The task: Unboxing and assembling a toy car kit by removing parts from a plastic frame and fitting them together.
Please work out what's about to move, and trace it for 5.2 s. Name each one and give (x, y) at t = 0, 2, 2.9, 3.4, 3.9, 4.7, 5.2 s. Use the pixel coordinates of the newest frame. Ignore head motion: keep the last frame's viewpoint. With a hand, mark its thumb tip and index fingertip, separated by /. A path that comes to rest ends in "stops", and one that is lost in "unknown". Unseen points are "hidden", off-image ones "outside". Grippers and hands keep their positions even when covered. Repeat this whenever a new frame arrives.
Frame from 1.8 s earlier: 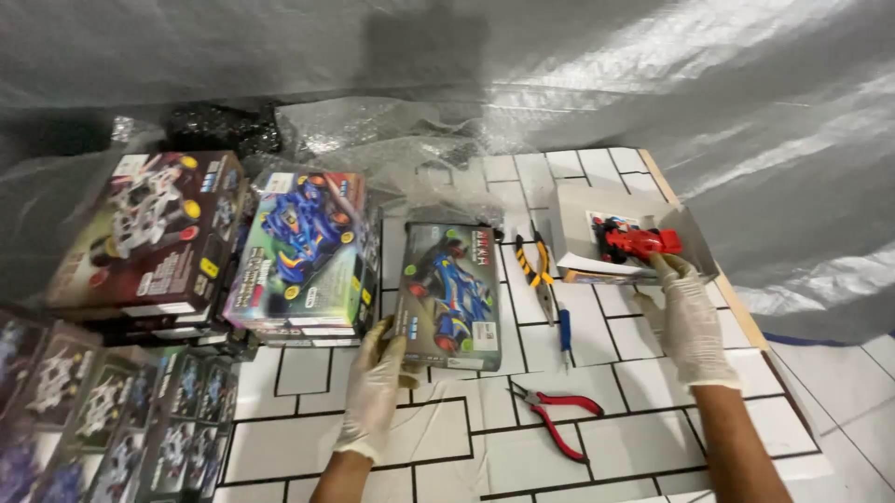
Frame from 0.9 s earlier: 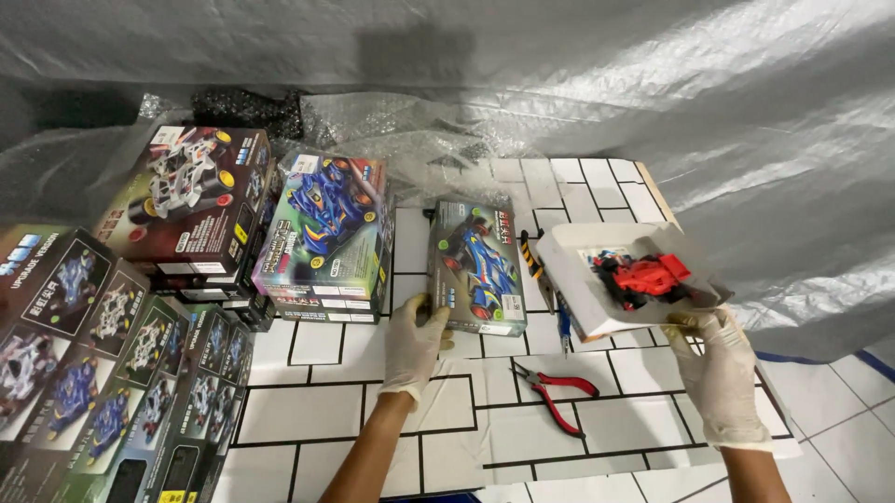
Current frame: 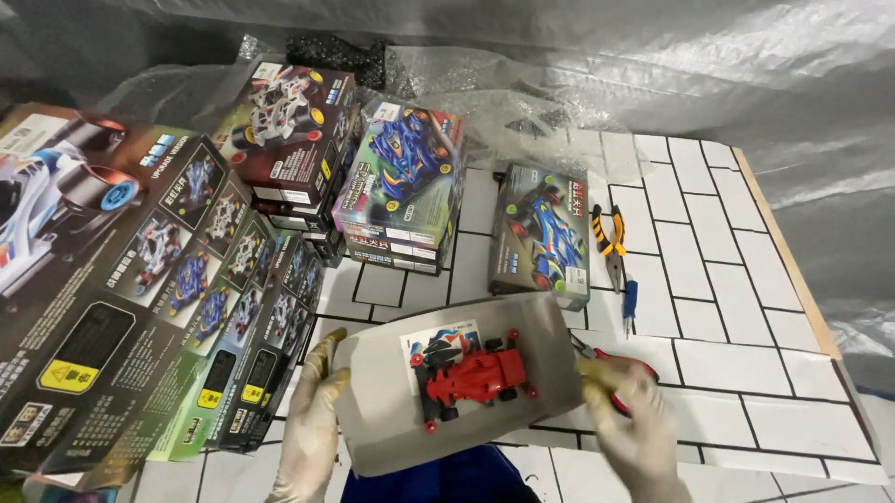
grey cardboard box tray: (459, 381) (470, 371) (446, 353) (439, 367) (432, 381) (451, 400) (529, 355)
grey cardboard box lid: hidden (579, 368) (611, 409) (596, 383) (596, 385) (592, 362) (585, 382)
red toy car body shell: (475, 376) (481, 371) (488, 327) (465, 333) (463, 348) (493, 385) (562, 345)
black toy car chassis with wheels: (471, 383) (478, 376) (484, 335) (461, 341) (459, 356) (487, 392) (557, 353)
colourful sticker sheet: (442, 352) (453, 336) (443, 323) (423, 336) (421, 349) (445, 368) (520, 329)
red-handled cutters: (615, 372) (651, 358) (675, 361) (692, 363) stops
left hand: (341, 377)/(341, 332) (333, 325)/(335, 302) (359, 390)/(359, 353) (383, 433)/(344, 402) (375, 440)/(345, 403) (363, 433)/(352, 390) (453, 335)/(450, 313)
right hand: (588, 390)/(583, 365) (666, 366)/(655, 344) (635, 329)/(624, 319) (601, 294)/(596, 281) (568, 297)/(557, 269) (561, 261)/(553, 253) (620, 310)/(608, 285)

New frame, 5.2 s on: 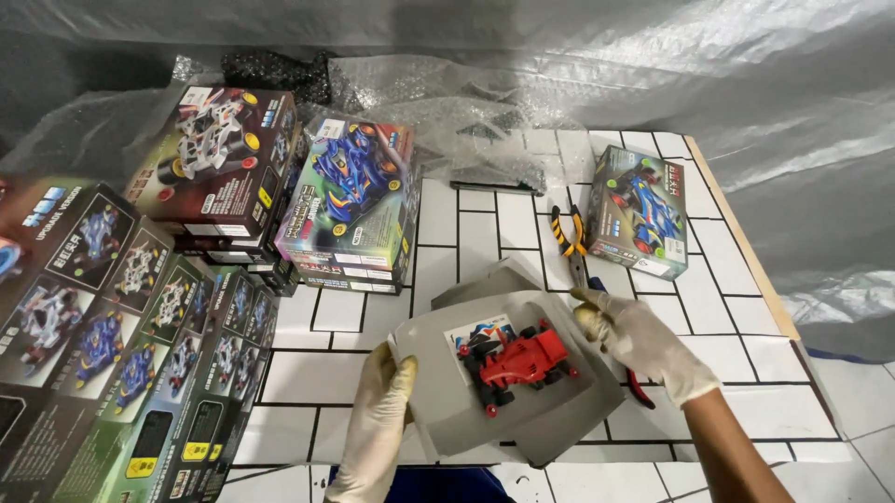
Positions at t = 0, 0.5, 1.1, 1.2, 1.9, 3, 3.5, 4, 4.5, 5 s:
grey cardboard box tray: (492, 372) (504, 371) (501, 368) (499, 354) (521, 314) (521, 302) stops
grey cardboard box lid: (552, 391) (552, 391) (514, 386) (479, 390) (485, 340) (485, 330) stops
red toy car body shell: (523, 359) (535, 380) (531, 383) (507, 377) (507, 342) (500, 352) (498, 342) (498, 336) stops
black toy car chassis with wheels: (519, 367) (530, 387) (524, 389) (503, 382) (507, 347) (499, 357) (498, 347) (498, 340) stops
colourful sticker sheet: (481, 345) (510, 344) (507, 342) (508, 335) (538, 321) (535, 309) stops
left hand: (409, 362)/(408, 336) (378, 307)/(427, 301) (468, 452)/(455, 423) (446, 427)/(427, 386) (468, 364)/(466, 335) (516, 314)/(504, 279) (511, 308)/(504, 280) (513, 299)/(506, 272) (513, 295)/(513, 255) (513, 289)/(505, 285)
right hand: (579, 316)/(569, 288) (606, 393)/(601, 348) (557, 339)/(555, 270) (569, 362)/(568, 296) (568, 380)/(581, 363) (526, 278)/(545, 279) (537, 279)/(541, 276) (516, 279)/(525, 278) (531, 273)/(525, 264) (527, 280)/(520, 269)

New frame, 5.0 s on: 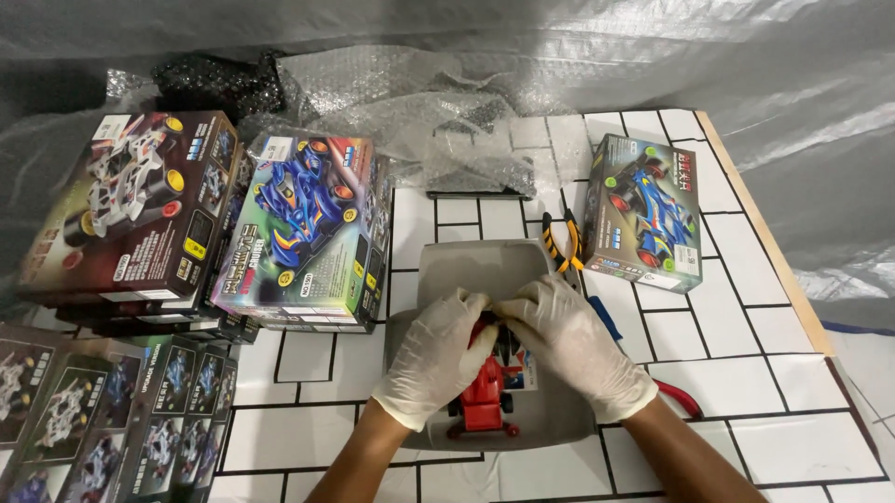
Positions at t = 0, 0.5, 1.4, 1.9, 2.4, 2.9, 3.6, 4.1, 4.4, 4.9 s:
red toy car body shell: (482, 383) (493, 379) (478, 363) (477, 359) (472, 354) (468, 350) (432, 299) (438, 297) (423, 295) (428, 301)
black toy car chassis with wheels: (482, 387) (489, 384) (465, 348) (471, 348) (488, 337) (451, 349) (423, 308) (429, 305) (414, 305) (419, 312)
left hand: (494, 326)/(484, 322) (456, 337)/(477, 291) (486, 340)/(481, 298) (477, 338)/(478, 274) (485, 332)/(485, 273) (453, 323)/(448, 282) (390, 301)/(373, 270) (396, 302)/(382, 282) (380, 299)/(371, 279) (388, 303)/(376, 277)
right hand: (509, 313)/(500, 302) (505, 322)/(498, 299) (500, 298)/(502, 302) (495, 300)/(493, 300) (501, 302)/(498, 294) (505, 300)/(495, 292) (480, 332)/(495, 308) (489, 320)/(501, 317) (493, 314)/(494, 310) (467, 349)/(475, 280)

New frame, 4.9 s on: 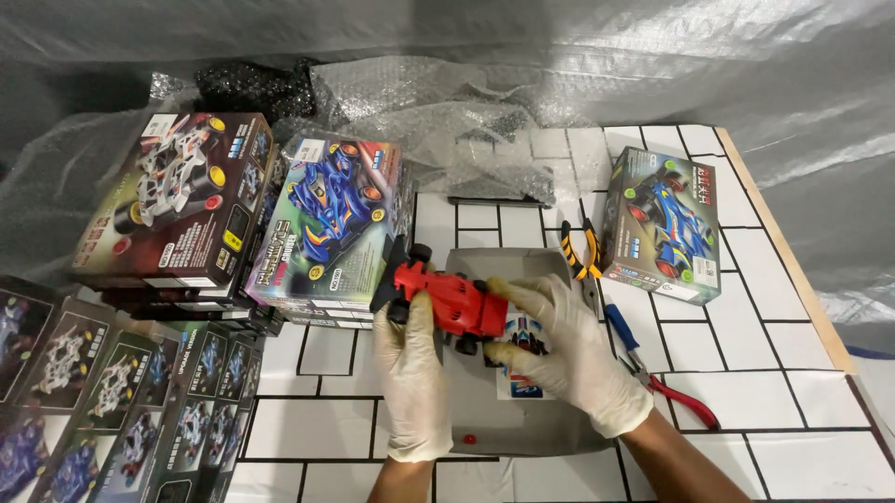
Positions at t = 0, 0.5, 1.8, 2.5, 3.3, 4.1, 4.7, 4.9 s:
red toy car body shell: (454, 300) (490, 281) (488, 283) (504, 289) (479, 283) (494, 300) (486, 287) (498, 296)
black toy car chassis with wheels: (445, 310) (451, 319) (500, 400) stops
left hand: (417, 299)/(404, 275) (424, 300)/(406, 284) (484, 301)/(490, 270) (493, 303)/(514, 315) (472, 302)/(496, 312) (486, 315)/(512, 327) (480, 311)/(505, 320) (487, 315)/(506, 336)
right hand: (490, 349)/(500, 282) (537, 307)/(525, 280) (499, 334)/(498, 310) (509, 341)/(497, 328) (495, 332)/(486, 309) (515, 356)/(498, 337) (496, 338)/(494, 319) (509, 346)/(498, 328)

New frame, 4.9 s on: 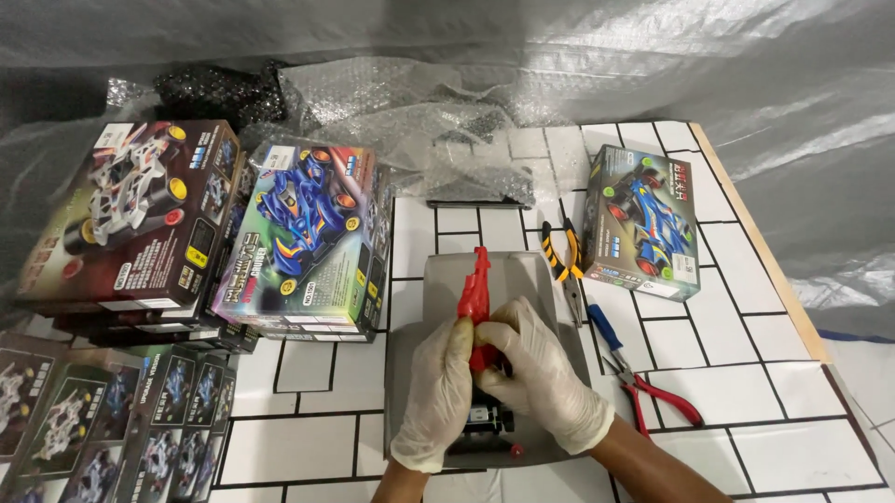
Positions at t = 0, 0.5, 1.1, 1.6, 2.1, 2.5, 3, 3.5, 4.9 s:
red toy car body shell: (477, 303) (464, 305) (453, 304) (461, 311) (447, 313) (444, 308) (462, 322) (449, 315) (432, 333)
left hand: (466, 324)/(486, 344) (458, 328)/(485, 336) (460, 308)/(429, 259) (466, 321)/(475, 303) (448, 320)/(469, 307) (448, 318)/(466, 300) (467, 330)/(494, 314) (452, 323)/(470, 313) (461, 328)/(449, 325)
right hand: (490, 353)/(477, 336) (479, 358)/(472, 342) (491, 354)/(471, 327) (494, 364)/(469, 345) (474, 363)/(458, 345) (468, 359)/(460, 344) (482, 383)/(473, 367) (462, 371)/(459, 350) (487, 348)/(474, 334)

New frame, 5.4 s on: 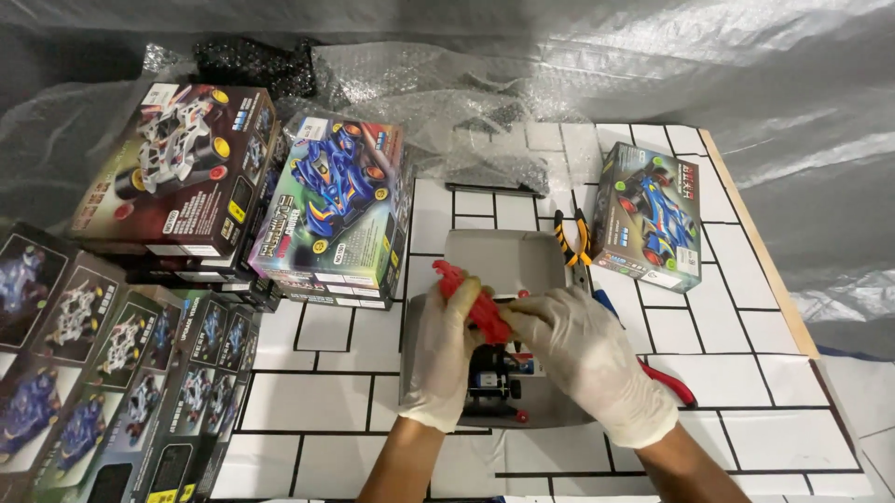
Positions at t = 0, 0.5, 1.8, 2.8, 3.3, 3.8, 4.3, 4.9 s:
red toy car body shell: (475, 303) (514, 327) (506, 341) (499, 350) hidden hidden hidden hidden
left hand: (477, 282)/(484, 291) (522, 353)/(505, 292) (522, 352)/(526, 295) (498, 328)/(527, 320) (507, 324)/(525, 315) (508, 312)/(523, 301) (512, 308)/(523, 292) (514, 300)/(529, 288)
right hand: (526, 322)/(506, 309) (540, 325)/(541, 331) (522, 353)/(511, 325) (508, 353)/(503, 308) (512, 344)/(493, 315) (510, 325)/(498, 300) (515, 323)/(505, 295) (527, 307)/(511, 293)

